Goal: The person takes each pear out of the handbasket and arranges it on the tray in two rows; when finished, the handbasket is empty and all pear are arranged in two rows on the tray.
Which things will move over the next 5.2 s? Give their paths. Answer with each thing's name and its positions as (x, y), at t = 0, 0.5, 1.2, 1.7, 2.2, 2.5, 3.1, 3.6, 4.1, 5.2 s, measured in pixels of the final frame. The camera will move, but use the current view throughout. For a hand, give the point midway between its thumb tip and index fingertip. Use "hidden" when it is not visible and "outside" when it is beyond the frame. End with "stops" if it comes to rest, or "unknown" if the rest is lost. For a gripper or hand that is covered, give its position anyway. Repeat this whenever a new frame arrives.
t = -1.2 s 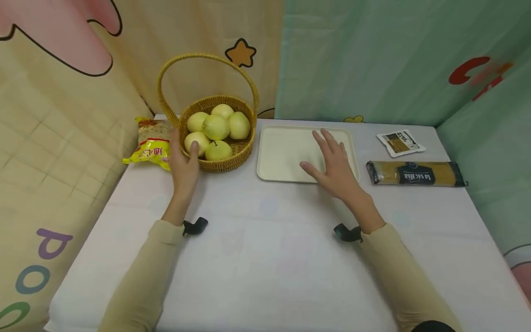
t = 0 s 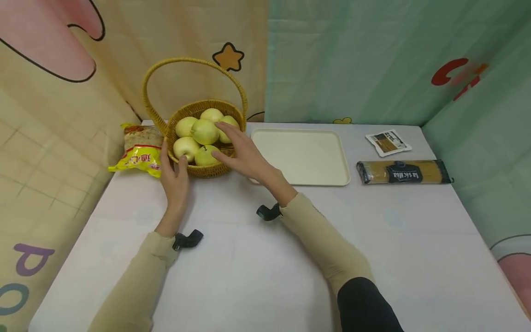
yellow-green pear: (205, 132) (205, 132) (204, 130) (204, 130) (215, 125) (247, 137) (264, 145) (262, 139) (263, 139) (258, 139)
right hand: (211, 138) (205, 123) (199, 126) (199, 126) (212, 123) (246, 132) (264, 139) (265, 135) (264, 135) (242, 127)

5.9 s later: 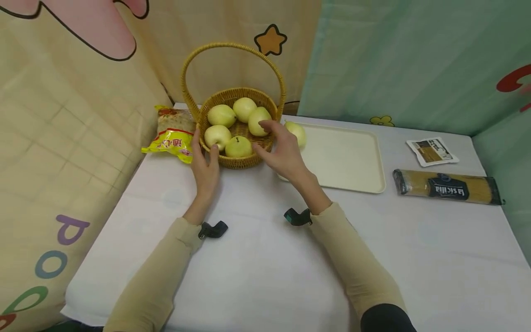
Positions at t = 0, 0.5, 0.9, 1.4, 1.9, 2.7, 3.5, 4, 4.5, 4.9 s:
yellow-green pear: (238, 148) (238, 148) (237, 147) (235, 148) (236, 145) (282, 139) (327, 147) (330, 142) (329, 137) (331, 136)
right hand: (254, 134) (236, 143) (234, 145) (228, 148) (231, 145) (278, 136) (328, 138) (331, 133) stops

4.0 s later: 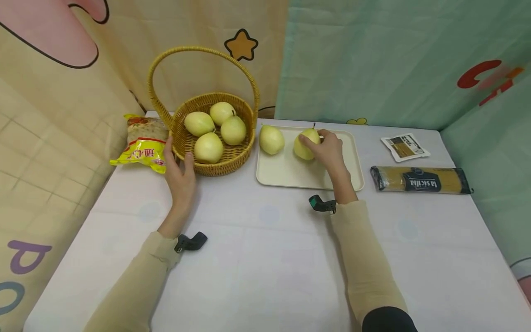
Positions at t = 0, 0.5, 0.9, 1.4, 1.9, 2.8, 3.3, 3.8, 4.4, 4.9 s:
yellow-green pear: (208, 148) (208, 148) (208, 148) (208, 148) (208, 148) (208, 148) (207, 147) (205, 146) (204, 144) (214, 137)
right hand: (308, 135) (307, 132) (308, 132) (312, 128) (303, 115) (233, 133) (205, 135) (198, 141) (198, 141) (208, 133)

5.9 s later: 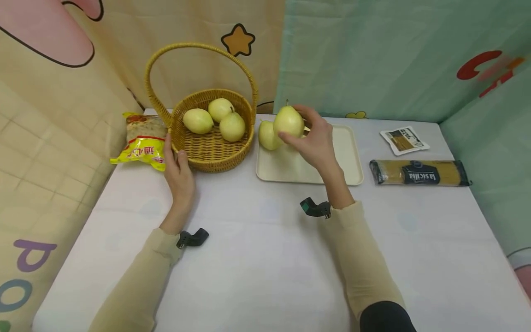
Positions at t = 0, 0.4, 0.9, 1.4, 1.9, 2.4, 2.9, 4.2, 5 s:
yellow-green pear: (288, 123) (326, 118) (338, 134) stops
yellow-green pear: (232, 126) (232, 126) (232, 126) (232, 126) (232, 126) (232, 126) (232, 126) (229, 123) (220, 128)
right hand: (285, 120) (323, 113) (337, 127) (340, 126) (344, 108) (317, 107) (277, 119) (224, 113) (218, 126)

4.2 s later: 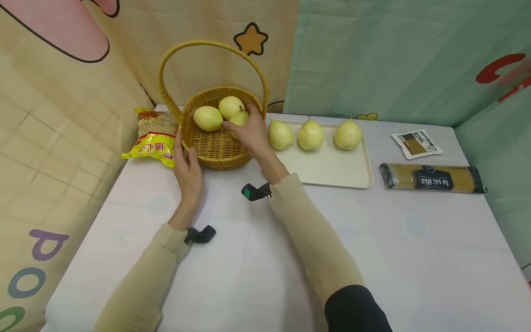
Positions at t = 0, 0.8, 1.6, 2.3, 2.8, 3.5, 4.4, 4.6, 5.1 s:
yellow-green pear: (239, 122) (229, 126) (222, 123) (254, 145) (276, 157) (277, 161) stops
right hand: (235, 111) (228, 124) (219, 121) (251, 143) (275, 155) (275, 161) (275, 155) (276, 154) (276, 146)

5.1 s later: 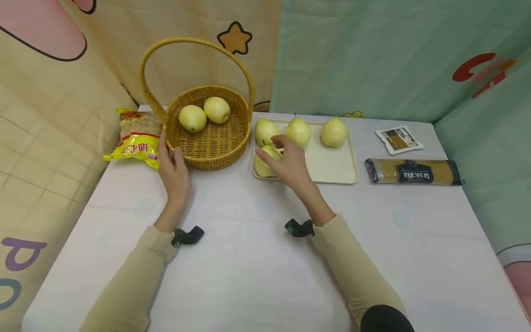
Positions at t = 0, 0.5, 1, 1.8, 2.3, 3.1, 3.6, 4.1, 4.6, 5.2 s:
yellow-green pear: (192, 118) (192, 118) (192, 118) (191, 117) (188, 119) (185, 135) (186, 137) (198, 127) (251, 129) (308, 158)
right hand: (263, 145) (238, 130) (203, 111) (186, 111) (183, 117) (180, 128) (180, 134) (192, 122) (247, 124) (306, 152)

